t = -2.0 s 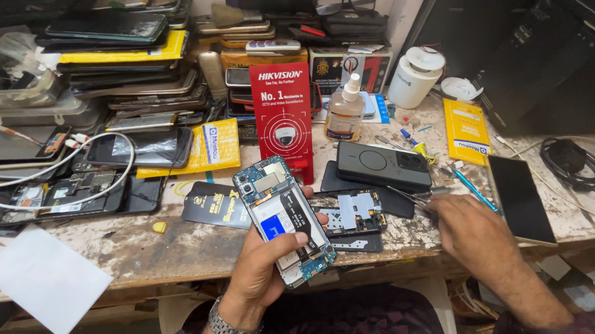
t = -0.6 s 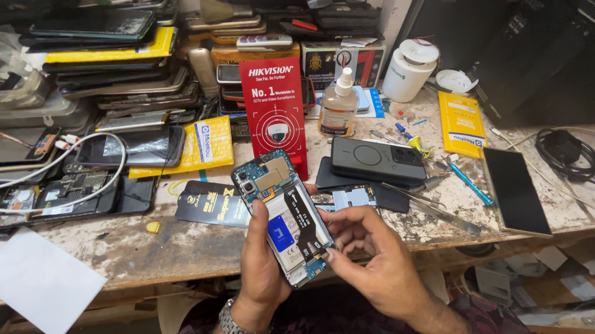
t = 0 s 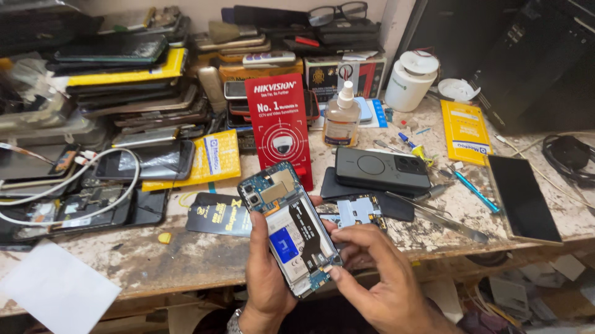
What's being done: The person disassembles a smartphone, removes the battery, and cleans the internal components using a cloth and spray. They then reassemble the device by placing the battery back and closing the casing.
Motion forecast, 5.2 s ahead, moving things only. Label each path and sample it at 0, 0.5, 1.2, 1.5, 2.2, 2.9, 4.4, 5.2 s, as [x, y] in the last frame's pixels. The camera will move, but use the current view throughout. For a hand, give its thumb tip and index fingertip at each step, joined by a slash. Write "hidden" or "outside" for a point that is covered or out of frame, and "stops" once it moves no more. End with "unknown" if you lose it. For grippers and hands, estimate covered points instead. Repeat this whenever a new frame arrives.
smartphone with exposed back: [289, 229] [298, 215] [223, 231] [228, 232] [226, 265] [187, 272] [286, 286] [298, 305]
black Super X card: [221, 214] [221, 214] [221, 214] [221, 214] [221, 214] [221, 214] [346, 215] [419, 206]
left hand: [248, 213]/[314, 200] [291, 208]/[285, 185] [195, 226]/[232, 190] [224, 217]/[263, 215] [173, 265]/[230, 214] [117, 290]/[184, 226] [236, 276]/[319, 242] [259, 291]/[323, 266]
right hand: [334, 271]/[337, 234] [334, 268]/[333, 241] [369, 279]/[375, 269] [474, 237]/[472, 227] [435, 240]/[437, 230] [279, 250]/[274, 230] [334, 227]/[332, 207] [356, 253]/[346, 250]

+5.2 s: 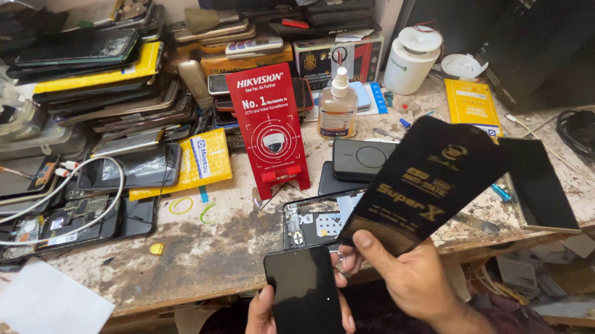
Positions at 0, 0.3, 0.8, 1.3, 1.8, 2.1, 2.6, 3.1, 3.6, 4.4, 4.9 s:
smartphone with exposed back: [304, 295] [306, 299] [311, 299] [312, 299] [317, 301] [317, 303] [281, 290] [245, 252] [222, 238] [229, 239] [314, 280]
black Super X card: [423, 188] [428, 231] [420, 259] [383, 259] [389, 256] [419, 239] [480, 172] [483, 163] [477, 154] stops
flat metal pry blade: [470, 221] [470, 221] [470, 221] [470, 221] [470, 221] [470, 221] [470, 221] [470, 221] [470, 221] [456, 208] [460, 206]
metal tweezers: [422, 196] [422, 196] [422, 196] [422, 196] [422, 196] [422, 196] [422, 196] [422, 196] [422, 196] [435, 199] [453, 205]
left hand: [263, 283]/[327, 254] [250, 286]/[325, 256] [255, 296]/[324, 260] [260, 297]/[327, 260] [275, 304]/[330, 270] [273, 303]/[339, 274] [229, 286]/[297, 242] [182, 239]/[251, 195] [173, 242]/[238, 200] [184, 237]/[238, 210] [266, 259]/[334, 233]
right hand: [360, 239]/[350, 237] [353, 254]/[348, 247] [346, 261]/[348, 250] [345, 259]/[341, 250] [344, 260]/[341, 251] [346, 258]/[345, 252] [432, 216]/[438, 204] [464, 199]/[501, 165] [468, 188]/[487, 159] [440, 217]/[443, 203] [443, 214]/[441, 202]

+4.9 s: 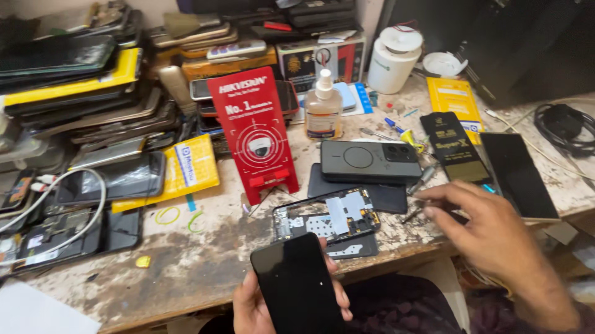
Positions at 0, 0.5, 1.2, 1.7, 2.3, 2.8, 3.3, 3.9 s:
smartphone with exposed back: [297, 288] [316, 299] [323, 298] [323, 308] [330, 332] outside outside outside
flat metal pry blade: [437, 204] [350, 246] hidden hidden [360, 280] [364, 299] [367, 294] [373, 310]
left hand: [246, 270]/[316, 238] [259, 283]/[327, 246] [276, 303]/[328, 251] [275, 303]/[335, 261] [281, 326]/[345, 286] outside/[352, 304] outside/[344, 296] outside/[351, 311]
right hand: [425, 212]/[423, 200] [356, 254]/[352, 242] [349, 256]/[350, 248] [353, 260]/[354, 264] [362, 290]/[369, 285] [365, 305]/[365, 305] [369, 303]/[364, 294] [373, 309]/[377, 323]

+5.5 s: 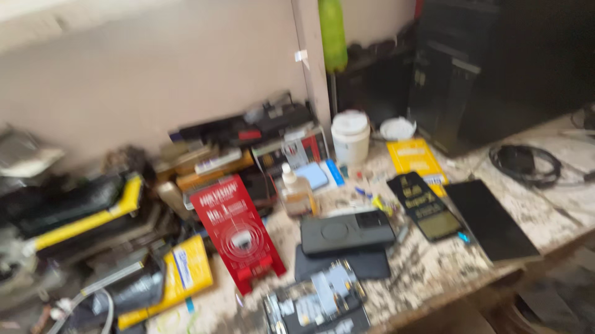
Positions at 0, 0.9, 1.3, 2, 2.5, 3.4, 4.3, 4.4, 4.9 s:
flat metal pry blade: hidden outside outside outside outside outside [386, 313] [389, 301] [398, 266]
left hand: [313, 330]/[310, 318] outside outside outside outside outside outside outside outside
right hand: outside outside outside outside outside outside outside outside [417, 270]/[414, 260]

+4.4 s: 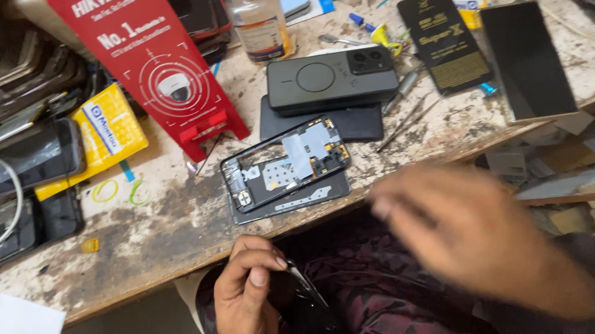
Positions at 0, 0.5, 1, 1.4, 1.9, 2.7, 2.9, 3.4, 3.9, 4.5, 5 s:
smartphone with exposed back: [299, 299] [285, 298] [265, 270] [177, 215] [163, 211] [163, 212] [166, 208] [169, 201] [156, 203] [154, 202] [172, 201]
flat metal pry blade: [375, 165] [393, 121] [430, 94] stops
clear spray bottle: [260, 26] [260, 26] [260, 26] [260, 26] [260, 26] outside outside [268, 199] [219, 215] [218, 208] [219, 122]
left hand: [265, 272]/[279, 264] [262, 281]/[257, 276] [199, 253]/[201, 244] [87, 223]/[96, 218] [95, 207]/[87, 213] [73, 221]/[112, 196] [79, 210]/[113, 189] [92, 190]/[128, 177] [94, 192]/[131, 176] [97, 189]/[131, 175] [78, 201]/[122, 184]
right hand: [388, 216]/[384, 203] [405, 129]/[407, 116] [307, 295]/[295, 253] [315, 228]/[306, 193] outside outside outside [204, 86]/[159, 98] [169, 185]/[153, 161] [170, 194]/[149, 167] [201, 95]/[163, 16]

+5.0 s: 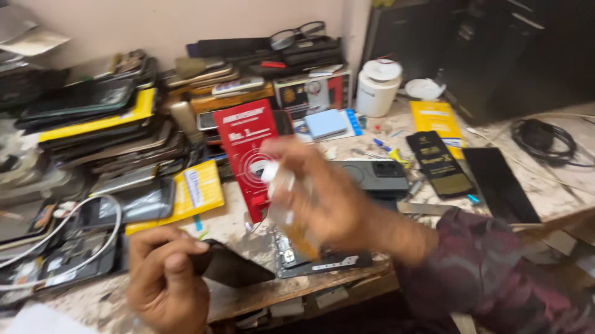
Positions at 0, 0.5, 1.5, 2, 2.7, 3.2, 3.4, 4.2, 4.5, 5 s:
smartphone with exposed back: [234, 265] [239, 262] [228, 268] [228, 273] [240, 266] [242, 272] [245, 271] [236, 274] [231, 275] [216, 272]
black Super X card: [440, 164] [440, 164] [440, 164] [449, 156] [461, 127] [349, 272] [336, 268] [323, 277] [320, 282] [221, 266]
clear spray bottle: [293, 213] [361, 123] [368, 124] stops
left hand: [181, 253]/[200, 247] [191, 243]/[206, 239] [177, 248]/[190, 240] [189, 231]/[197, 230] [198, 251]/[213, 246] [206, 267]/[220, 257] [211, 270]/[223, 259] [175, 280]/[203, 263] [164, 279]/[196, 263] [158, 273]/[191, 257]
right hand: [282, 195]/[273, 153] [357, 98]/[366, 84] [381, 95]/[389, 70] [445, 204]/[446, 190] [463, 145]/[471, 129] [284, 266]/[300, 248] [274, 270]/[287, 251] [268, 262]/[262, 252] [264, 269]/[264, 262] [235, 281]/[230, 254]

